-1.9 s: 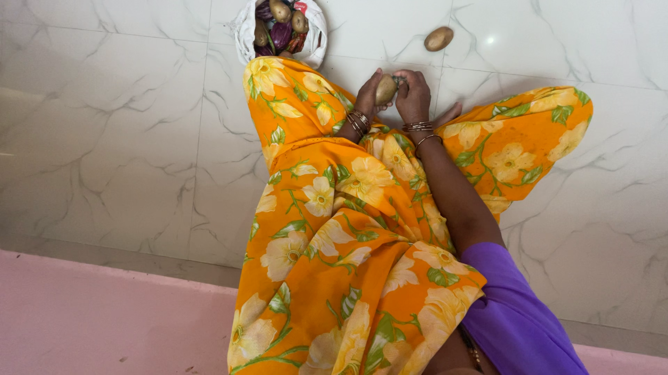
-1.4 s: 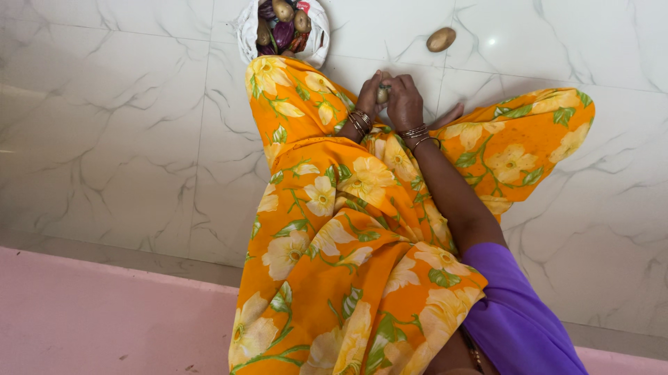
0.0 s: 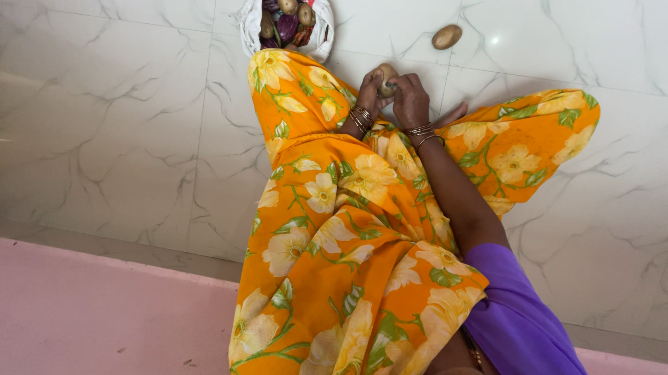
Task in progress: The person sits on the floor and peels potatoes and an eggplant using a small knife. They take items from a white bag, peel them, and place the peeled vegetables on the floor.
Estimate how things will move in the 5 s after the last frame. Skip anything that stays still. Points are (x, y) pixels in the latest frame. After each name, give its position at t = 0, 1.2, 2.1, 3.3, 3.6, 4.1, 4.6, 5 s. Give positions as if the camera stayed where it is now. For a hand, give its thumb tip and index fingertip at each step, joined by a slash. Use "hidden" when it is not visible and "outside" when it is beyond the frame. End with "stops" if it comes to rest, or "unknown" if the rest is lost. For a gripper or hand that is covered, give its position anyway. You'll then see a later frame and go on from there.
left hand: (379, 70)/(383, 69) (385, 73)/(389, 73) (387, 67)/(396, 81) (385, 66)/(392, 79) (382, 68)/(386, 73) (381, 66)/(387, 72) (388, 68)/(396, 85) (387, 69)/(397, 86)

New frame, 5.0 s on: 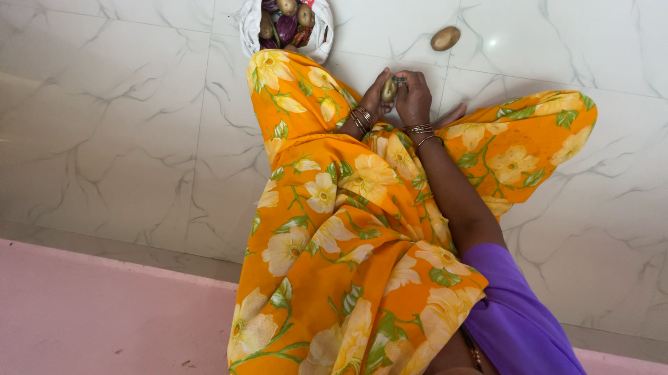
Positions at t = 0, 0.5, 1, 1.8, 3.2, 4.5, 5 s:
large brown potato: (389, 89) (387, 87) (386, 84) (386, 84) (395, 80) (408, 59) (398, 82)
small knife: (400, 80) (393, 84) (393, 85) (398, 87) (405, 70) (424, 70) (404, 99)
left hand: (386, 70)/(396, 87) (382, 68)/(392, 76) (379, 68)/(385, 71) (376, 69)/(385, 71) (391, 55)/(402, 65) (392, 49)/(407, 44) (388, 69)/(401, 68)
right hand: (403, 83)/(399, 76) (400, 87)/(394, 78) (400, 91)/(394, 81) (402, 91)/(400, 83) (412, 73)/(406, 65) (428, 71)/(424, 62) (411, 101)/(408, 92)

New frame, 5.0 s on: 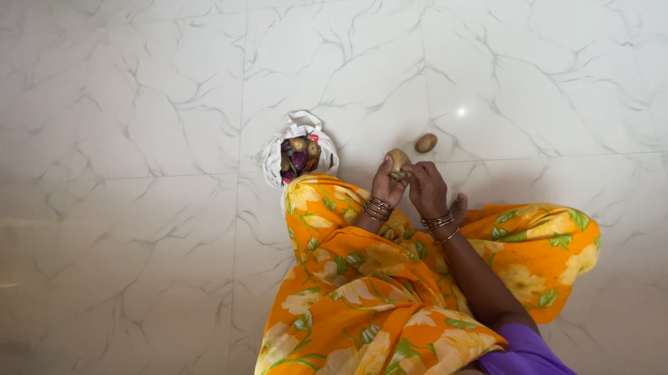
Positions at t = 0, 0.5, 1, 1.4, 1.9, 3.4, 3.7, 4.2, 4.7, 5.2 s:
large brown potato: (398, 164) (396, 163) (388, 161) (389, 168) (386, 176) (388, 176) (384, 171) (386, 174) stops
left hand: (387, 155)/(397, 153) (389, 155)/(393, 152) (375, 157)/(382, 151) (376, 163)/(384, 157) (375, 169)/(381, 166) (382, 170)/(383, 167) (378, 167)/(377, 165) (375, 168)/(380, 165) (378, 167)/(383, 165) (381, 168)/(385, 168)
right hand: (411, 173)/(407, 166) (411, 165)/(406, 158) (402, 160)/(396, 155) (405, 166)/(400, 160) (400, 175)/(395, 170) (402, 174)/(396, 169) (402, 174)/(397, 169) (402, 171)/(397, 167) stops

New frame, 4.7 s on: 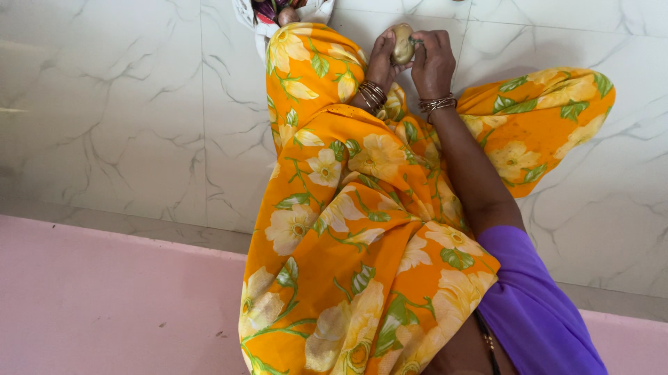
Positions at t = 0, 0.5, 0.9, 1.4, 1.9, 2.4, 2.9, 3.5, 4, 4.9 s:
small knife: (414, 43) (417, 40) (412, 44) (402, 54) (404, 58) (417, 47) (420, 42) (413, 43) hidden hidden
left hand: (390, 32)/(397, 29) (394, 33)/(399, 33) (395, 29)/(408, 37) (392, 28)/(403, 36) (388, 28)/(399, 32) (396, 28)/(406, 39) (398, 29)/(410, 41) (397, 28)/(409, 43) (391, 30)/(407, 36) (393, 27)/(406, 37)
right hand: (420, 43)/(415, 37) (422, 41)/(418, 34) (419, 44)/(416, 36) (407, 52)/(403, 45) (405, 57)/(403, 50) (417, 48)/(414, 39) (423, 44)/(418, 33) (420, 48)/(412, 36) (410, 57)/(403, 48) (414, 54)/(406, 44)

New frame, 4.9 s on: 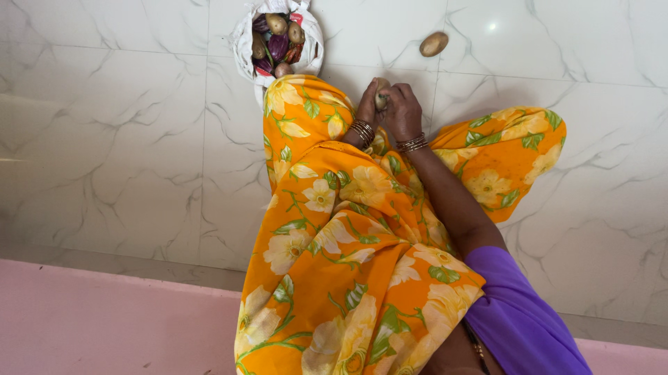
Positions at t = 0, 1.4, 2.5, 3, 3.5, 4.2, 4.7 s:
large brown potato: (382, 94) (390, 104) (414, 27) (430, 16) stops
small brown potato: (277, 24) (277, 24) (277, 24) (277, 24) (305, 34) (342, 49) (386, 89)
left hand: (374, 78)/(386, 86) (385, 87)/(394, 93) (424, 27)/(411, 13) (433, 25)/(429, 1) (288, 15)/(282, 17) (351, 56)/(344, 35) (381, 75)/(390, 74)
right hand: (393, 100)/(385, 91) (404, 96)/(397, 88) (400, 100)/(393, 94) (392, 99)/(389, 96) (394, 97)/(387, 90) (404, 85)/(401, 75) (401, 90)/(396, 79)

